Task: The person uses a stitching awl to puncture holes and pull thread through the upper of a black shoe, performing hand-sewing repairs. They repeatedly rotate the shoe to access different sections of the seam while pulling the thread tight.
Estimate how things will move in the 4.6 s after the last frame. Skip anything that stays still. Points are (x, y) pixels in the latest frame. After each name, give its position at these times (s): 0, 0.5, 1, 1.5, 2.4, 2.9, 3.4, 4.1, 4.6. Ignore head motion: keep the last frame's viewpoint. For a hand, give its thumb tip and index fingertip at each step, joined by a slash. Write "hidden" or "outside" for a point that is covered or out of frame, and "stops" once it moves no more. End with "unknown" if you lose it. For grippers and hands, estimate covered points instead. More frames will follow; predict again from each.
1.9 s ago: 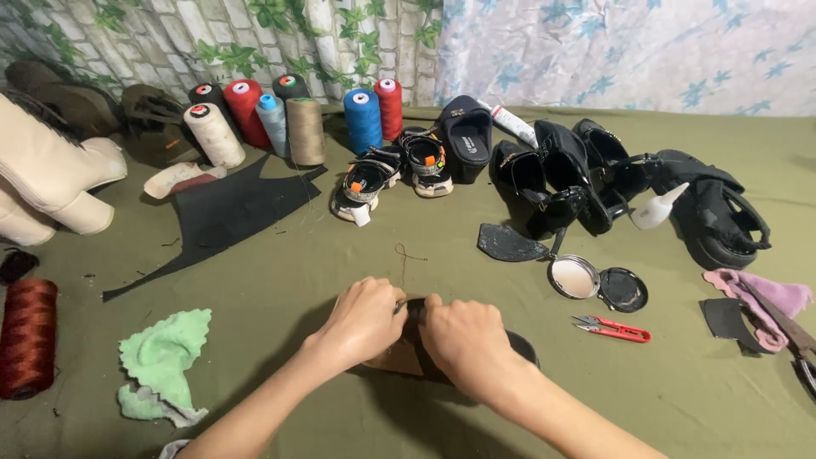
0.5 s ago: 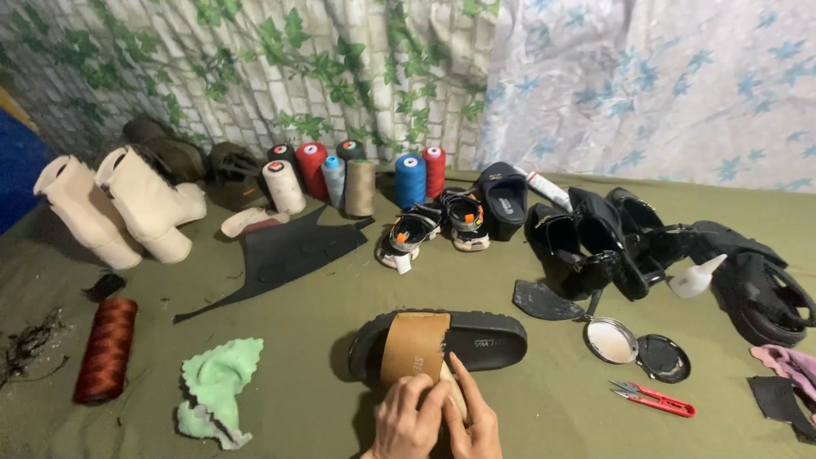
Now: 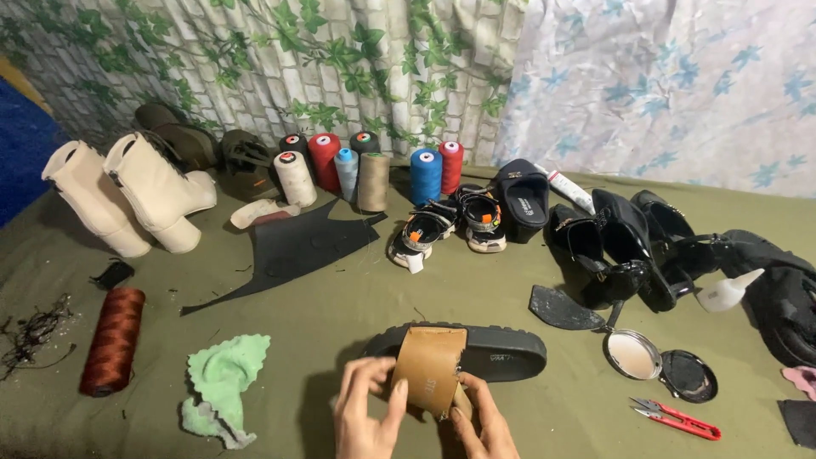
black slide sandal with tan strap: (449, 358) (480, 341) (506, 336) (509, 351) (542, 371) (542, 382) (506, 379) (516, 394) (507, 418)
stitching awl with wooden handle: (462, 400) (497, 375) (522, 376) (526, 379) (538, 394) (549, 396) (589, 378) (583, 378) (573, 407)
left hand: (399, 383)/(393, 366) (425, 342)/(435, 338) (460, 325)/(461, 324) (465, 333)/(466, 335) (472, 329)/(474, 329) (487, 324)/(480, 333) (462, 320)/(463, 323) (493, 353)/(473, 326) (482, 359)/(477, 339)
right hand: (452, 407)/(453, 376) (492, 386)/(492, 356) (519, 390)/(508, 358) (518, 387)/(509, 370) (532, 403)/(515, 390) (542, 395)/(542, 424) (589, 394)/(569, 384) (589, 399)/(581, 368) (592, 425)/(572, 403)

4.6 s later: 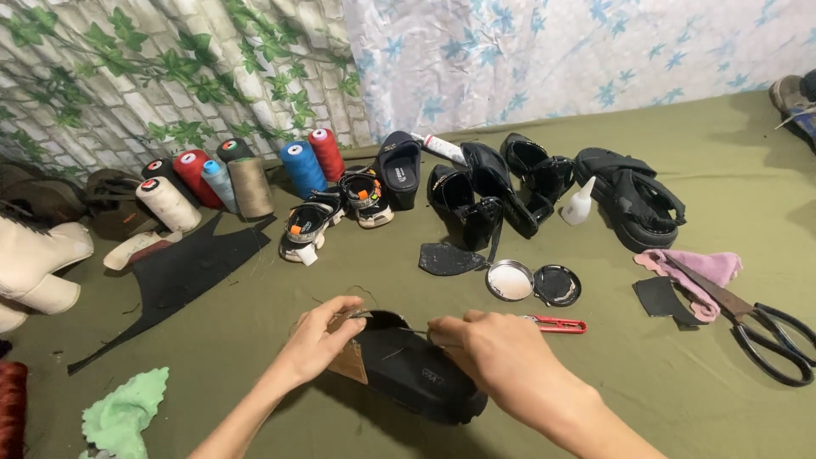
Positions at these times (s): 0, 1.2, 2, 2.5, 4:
black slide sandal with tan strap: (398, 365) (405, 314) (388, 323) (338, 263) (360, 266)
stitching awl with wooden handle: (433, 335) (456, 287) (426, 250) (441, 220) (419, 302)
left hand: (360, 319)/(363, 304) (403, 315)/(361, 299) (346, 328)/(379, 305) (329, 244)/(335, 240) (357, 286)/(356, 285)
right hand: (448, 345)/(435, 332) (458, 299)/(453, 282) (435, 261)/(423, 246) (443, 224)/(432, 217) (421, 310)/(434, 306)

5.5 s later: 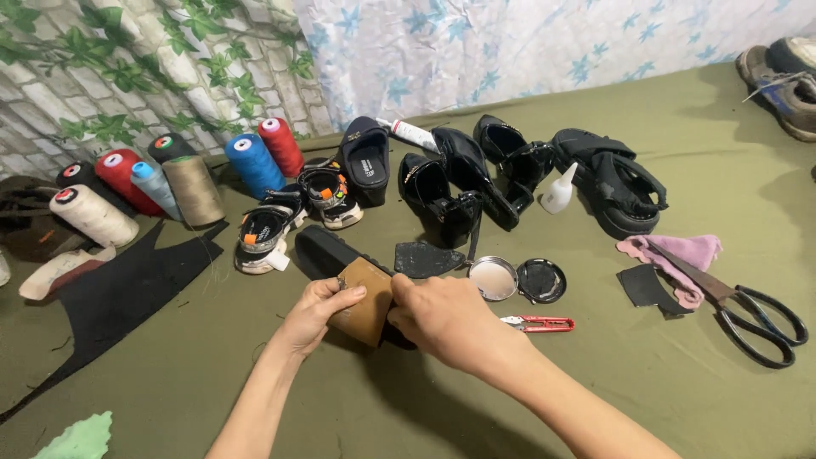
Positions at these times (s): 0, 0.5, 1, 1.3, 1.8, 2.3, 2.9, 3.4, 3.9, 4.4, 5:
black slide sandal with tan strap: (357, 288) (338, 242) (336, 245) (336, 243) (331, 247) (336, 244) (338, 241) (338, 245) (325, 240) (343, 239) (341, 234)
stitching awl with wooden handle: hidden hidden hidden hidden hidden hidden hidden (389, 295) (356, 307) (385, 298) (379, 300)
left hand: (364, 292)/(355, 303) (349, 250)/(334, 262) (345, 262)/(340, 274) (345, 262)/(329, 277) (351, 259)/(337, 277) (353, 256)/(335, 280) (352, 248)/(318, 271) (352, 250)/(323, 273) (316, 239)/(296, 264) (347, 235)/(315, 260) (332, 220)/(307, 245)
right hand: (407, 314)/(405, 298) (389, 285)/(387, 271) (381, 294)/(398, 288) (373, 294)/(388, 289) (383, 302)/(382, 292) (381, 296)/(382, 289) (384, 286)/(393, 277) (390, 302)/(395, 291) (370, 319)/(372, 313) (394, 308)/(401, 305) (387, 315)/(391, 305)

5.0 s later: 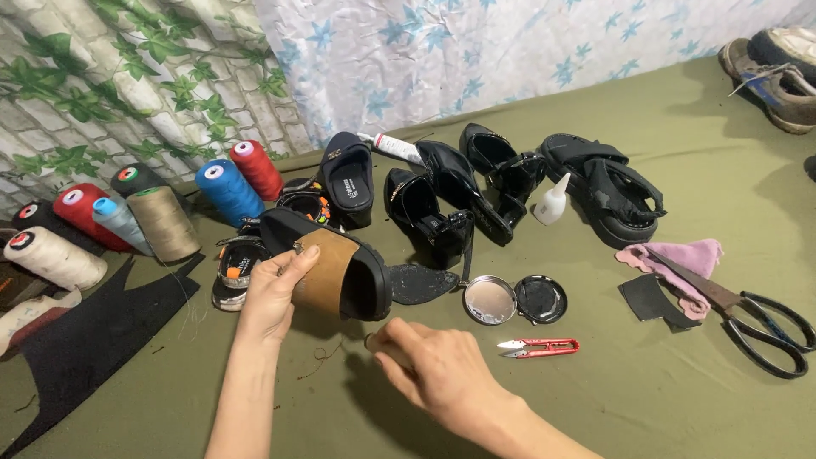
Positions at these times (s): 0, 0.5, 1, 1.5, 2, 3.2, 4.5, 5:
stitching awl with wooden handle: (371, 340) (386, 317) hidden hidden hidden hidden hidden hidden
left hand: (316, 251)/(290, 281) (344, 262)/(311, 291) (339, 273)/(314, 297) stops
right hand: (381, 357)/(385, 346) (394, 328)/(402, 318) (380, 314)/(389, 302) (371, 316)/(389, 310) (367, 312)/(385, 308) (367, 306)/(387, 300) (363, 307)/(382, 301) (376, 315)/(396, 307)

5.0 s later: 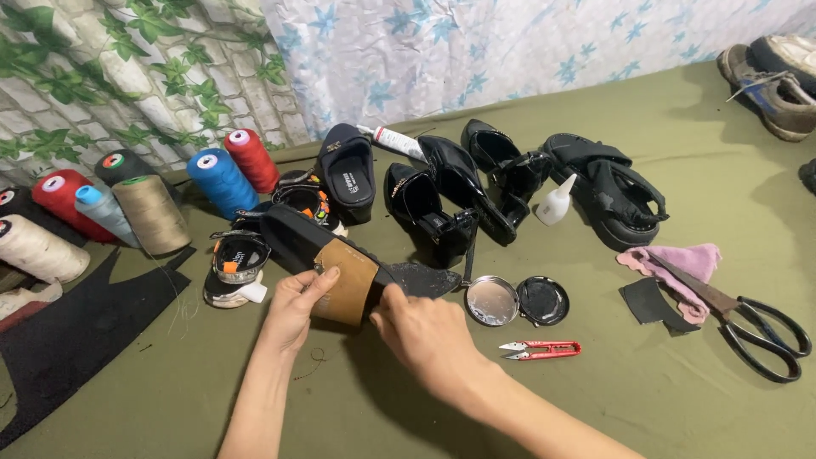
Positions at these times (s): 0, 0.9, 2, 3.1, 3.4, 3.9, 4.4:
left hand: (336, 273)/(313, 299) (338, 272)/(311, 298) (339, 275)/(312, 300) (337, 276)/(332, 295) (341, 275)/(333, 296) stops
right hand: (378, 316)/(399, 308) (381, 318)/(396, 313) (378, 330)/(392, 325) (377, 313)/(382, 305) (368, 310)/(379, 304) (368, 308)/(381, 300) (357, 309)/(375, 298)

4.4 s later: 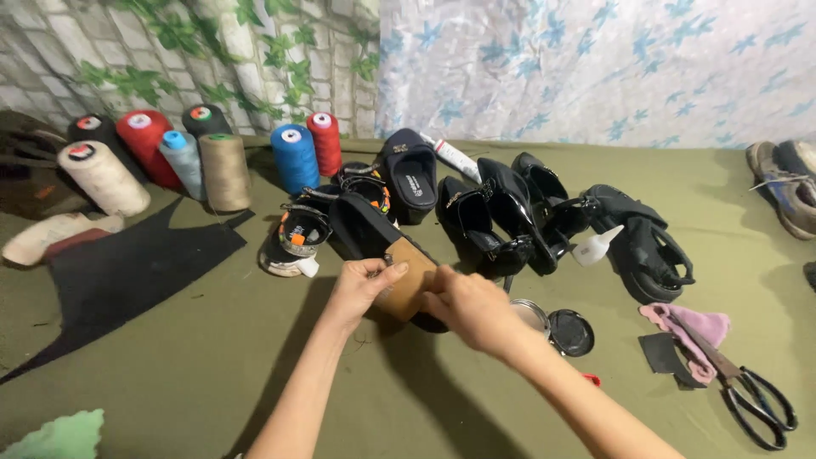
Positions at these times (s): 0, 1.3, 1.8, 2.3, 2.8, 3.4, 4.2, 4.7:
black slide sandal with tan strap: (391, 261) (426, 289) (410, 286) (414, 302) (411, 301) (416, 305) (420, 314) (422, 319)
left hand: (405, 267)/(394, 285) (422, 357)/(395, 317) (375, 342)/(364, 318) (381, 340)/(370, 299) (373, 337)/(366, 302) (370, 333)/(368, 301) (368, 330)/(371, 307) (369, 330)/(373, 309)
right hand: (420, 300)/(433, 293) (421, 377)/(413, 353) (415, 371)/(408, 348) (428, 370)/(428, 341) (418, 374)/(416, 341) (412, 363)/(395, 365) (411, 385)/(410, 347) (400, 394)/(404, 362)

